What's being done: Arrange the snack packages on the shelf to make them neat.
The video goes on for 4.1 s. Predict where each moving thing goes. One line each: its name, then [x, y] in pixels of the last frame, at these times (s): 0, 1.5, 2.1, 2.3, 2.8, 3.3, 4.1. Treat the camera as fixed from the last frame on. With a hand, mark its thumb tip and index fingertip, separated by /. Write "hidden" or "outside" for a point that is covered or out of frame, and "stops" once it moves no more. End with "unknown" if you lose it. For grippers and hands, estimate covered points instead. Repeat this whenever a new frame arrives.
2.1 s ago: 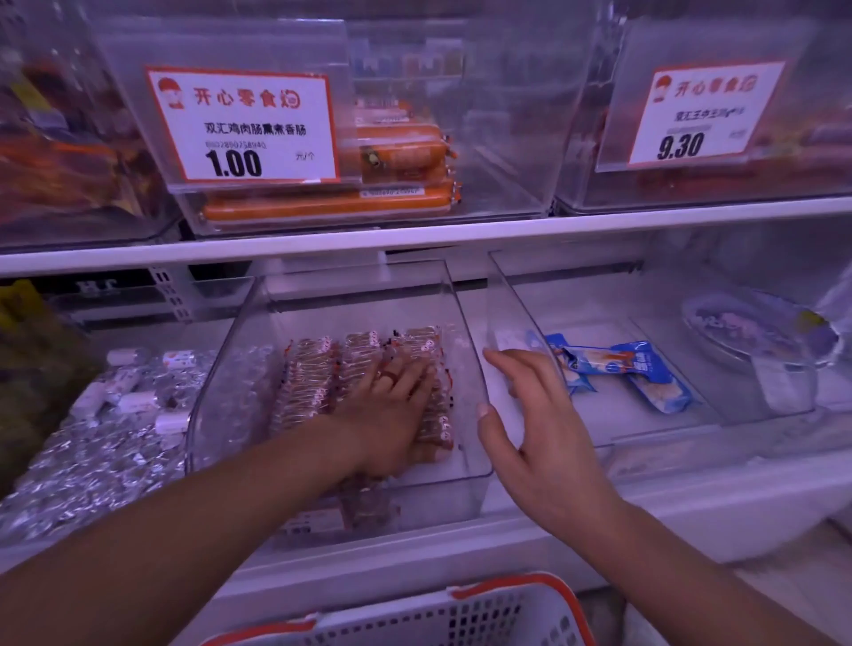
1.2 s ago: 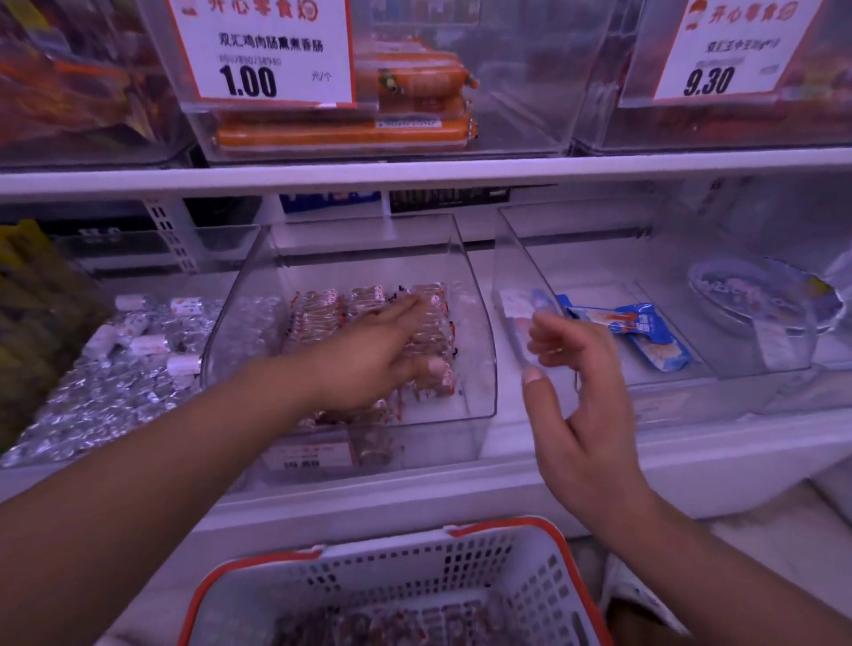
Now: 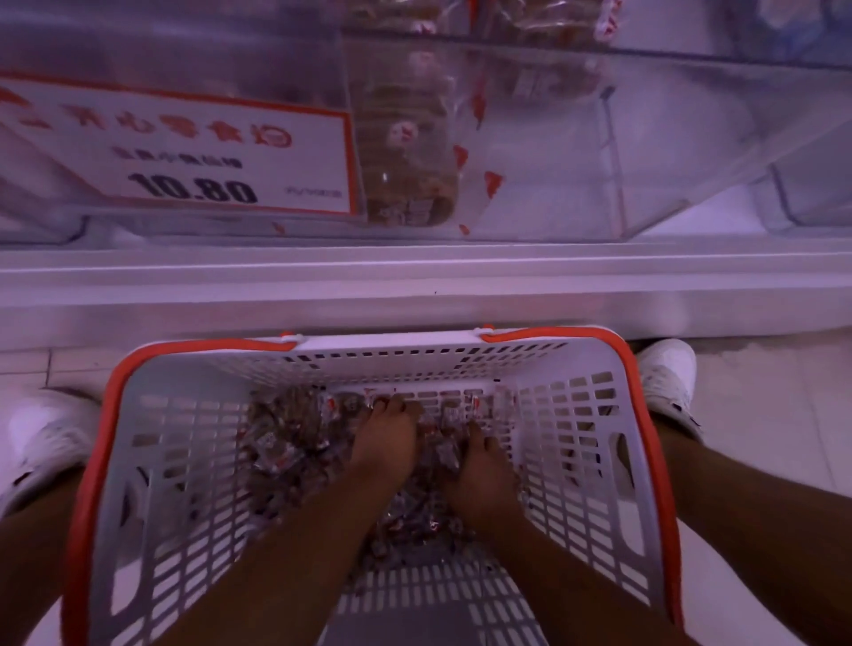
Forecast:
bunch of clear-wrapped brown snacks: hidden [435, 374] [434, 295] [428, 301] [413, 301] [402, 318] outside
left hand: [413, 435]/[416, 406] [416, 560]/[482, 565] [326, 286]/[323, 245] [439, 355]/[392, 298] [405, 352]/[347, 265] unknown

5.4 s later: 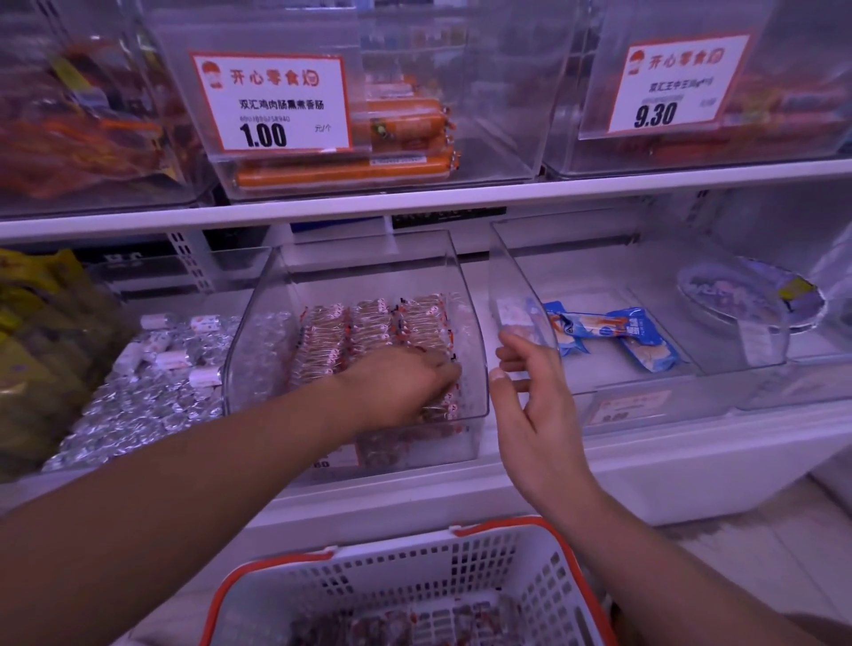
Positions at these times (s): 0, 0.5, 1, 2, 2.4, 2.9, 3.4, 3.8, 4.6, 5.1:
bunch of clear-wrapped brown snacks: [439, 384] [437, 397] [437, 395] [479, 403] [479, 403] [479, 403] hidden hidden hidden hidden
bunch of clear-wrapped brown snacks: hidden hidden hidden hidden hidden outside [415, 563] [418, 539] [381, 522] [365, 537]
left hand: [422, 395]/[441, 382] [425, 413]/[427, 408] [432, 415]/[427, 401] outside outside outside [373, 607]/[381, 576] [388, 579]/[371, 520] [330, 469]/[366, 497] [340, 471]/[374, 487]
right hand: [501, 370]/[500, 333] [497, 374]/[497, 336] [499, 383]/[491, 349] outside outside outside [435, 582]/[427, 585] [418, 575]/[392, 572] [391, 503]/[396, 518] [372, 551]/[385, 583]

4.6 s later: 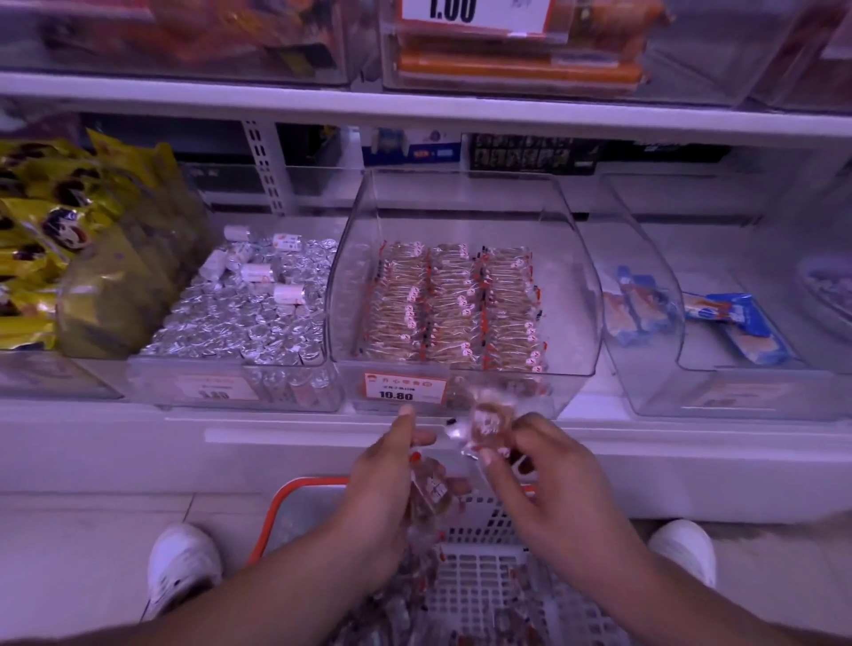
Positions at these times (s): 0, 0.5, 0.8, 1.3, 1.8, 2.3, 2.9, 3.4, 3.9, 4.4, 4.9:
bunch of clear-wrapped brown snacks: [459, 462] [444, 474] [433, 462] [447, 465] [528, 372] [543, 345] [532, 363] [528, 378] [522, 395] stops
left hand: [418, 402]/[447, 436] [434, 405]/[459, 427] [469, 446]/[452, 407] [482, 432]/[444, 378] [547, 417]/[552, 345] [523, 364]/[527, 353] [510, 351]/[525, 355] [521, 365]/[533, 373] [525, 330]/[512, 291] [511, 284]/[510, 261] outside/[419, 631]
right hand: [485, 445]/[485, 460] [458, 487]/[475, 519] [451, 494]/[448, 485] [447, 467]/[408, 458] [508, 387]/[472, 366] [701, 305]/[688, 287] [645, 322]/[636, 301] [620, 325]/[618, 304] [618, 334]/[615, 311] [613, 394]/[604, 375] outside/[500, 596]

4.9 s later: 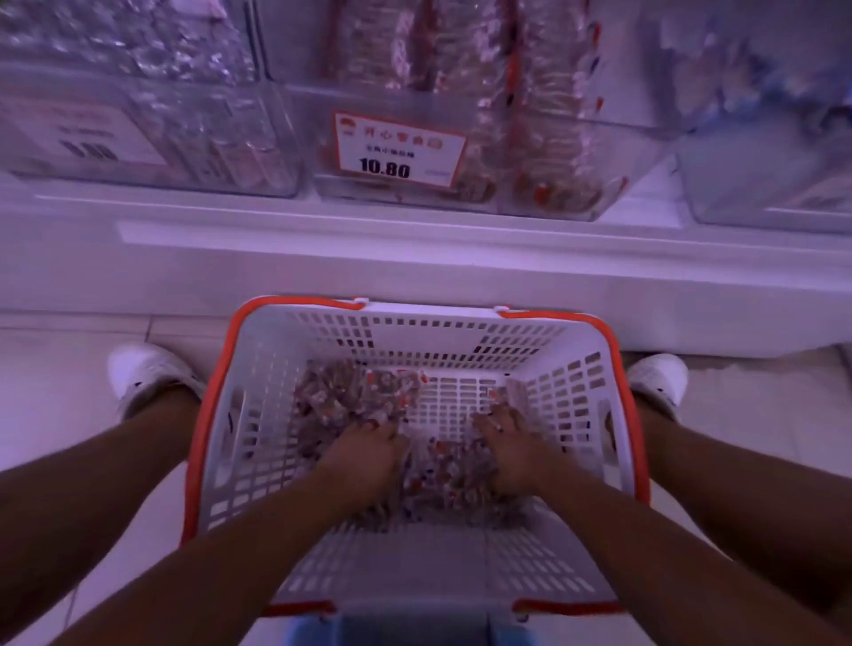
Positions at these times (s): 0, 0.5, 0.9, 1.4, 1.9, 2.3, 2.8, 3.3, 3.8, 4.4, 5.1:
bunch of clear-wrapped brown snacks: hidden hidden hidden hidden hidden [469, 420] [474, 291] [456, 234] [459, 211] [418, 198] [433, 177]
left hand: [397, 462]/[401, 437] [441, 466]/[442, 444] [453, 481]/[448, 471] [439, 450]/[421, 451] [415, 428]/[425, 412] [438, 409]/[436, 414] [472, 254]/[481, 281] [434, 151]/[451, 202] [438, 126]/[465, 188] [456, 170]/[413, 165] [414, 71]/[452, 103]
right hand: [482, 476]/[479, 410] [479, 448]/[480, 435] [469, 445]/[465, 442] [467, 494]/[460, 448] [469, 481]/[462, 453] [478, 438]/[480, 425] [462, 318]/[472, 302] [459, 261]/[469, 211] [533, 135]/[543, 221] [477, 192]/[458, 216] [452, 127]/[398, 108]

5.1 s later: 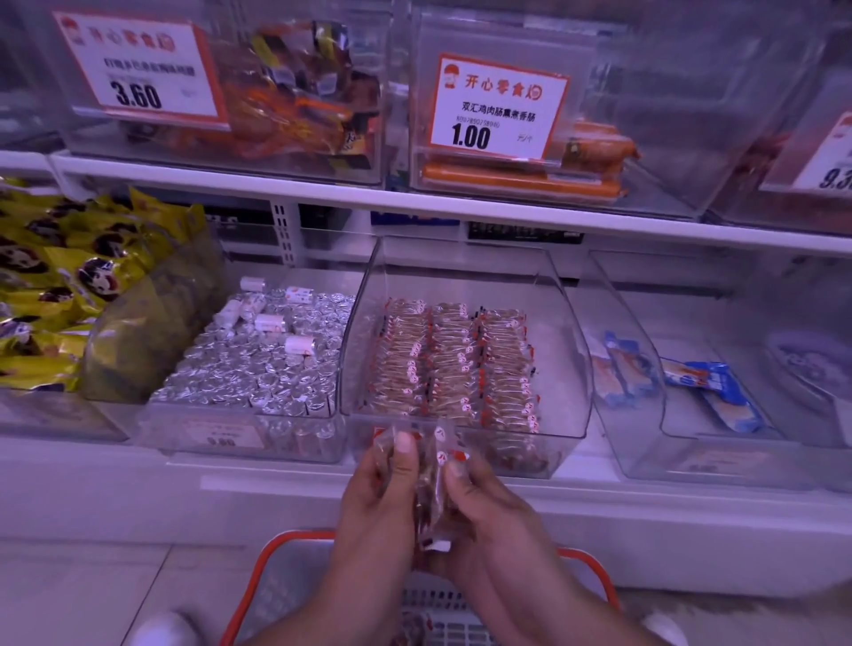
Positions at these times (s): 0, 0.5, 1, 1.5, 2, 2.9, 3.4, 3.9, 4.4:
bunch of clear-wrapped brown snacks: [429, 482] [438, 373] [407, 305] [408, 297] stops
left hand: [419, 438]/[439, 434] [314, 326]/[347, 306] [356, 358]/[352, 318] [356, 365]/[353, 317] stops
right hand: [437, 465]/[411, 438] [448, 350]/[409, 345] [395, 326]/[402, 308] [400, 308]/[411, 287] [409, 317]/[403, 289] [418, 316]/[418, 280] [416, 318]/[414, 282] [416, 309]/[424, 276] [405, 314]/[423, 282]

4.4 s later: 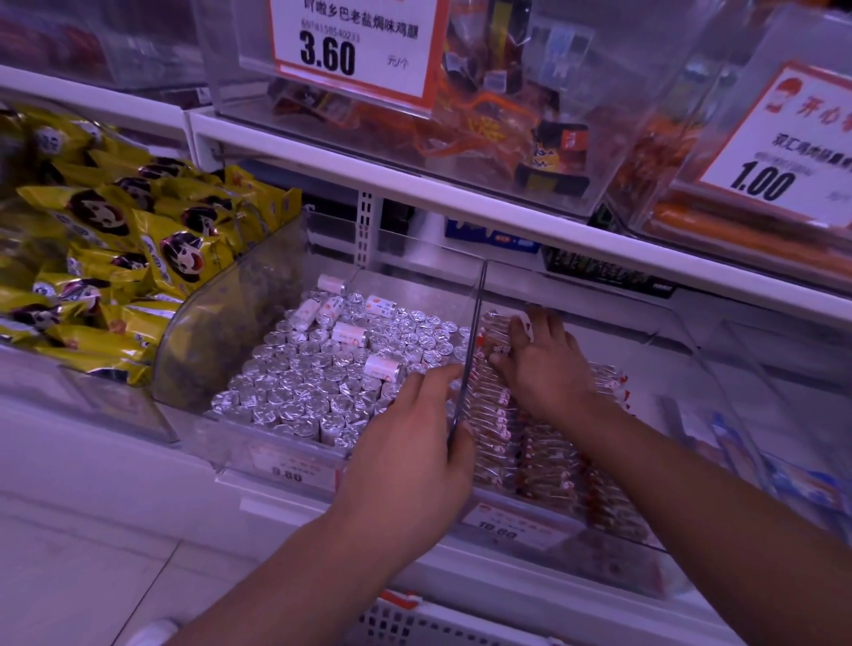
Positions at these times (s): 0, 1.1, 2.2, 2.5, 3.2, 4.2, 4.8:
bunch of clear-wrapped brown snacks: hidden hidden hidden outside outside outside [528, 616]
left hand: [468, 421]/[470, 358] outside outside outside outside [515, 599]/[536, 614] [562, 640]/[539, 562]
right hand: [495, 351]/[518, 317] outside outside outside outside outside/[532, 566] [589, 582]/[570, 585]

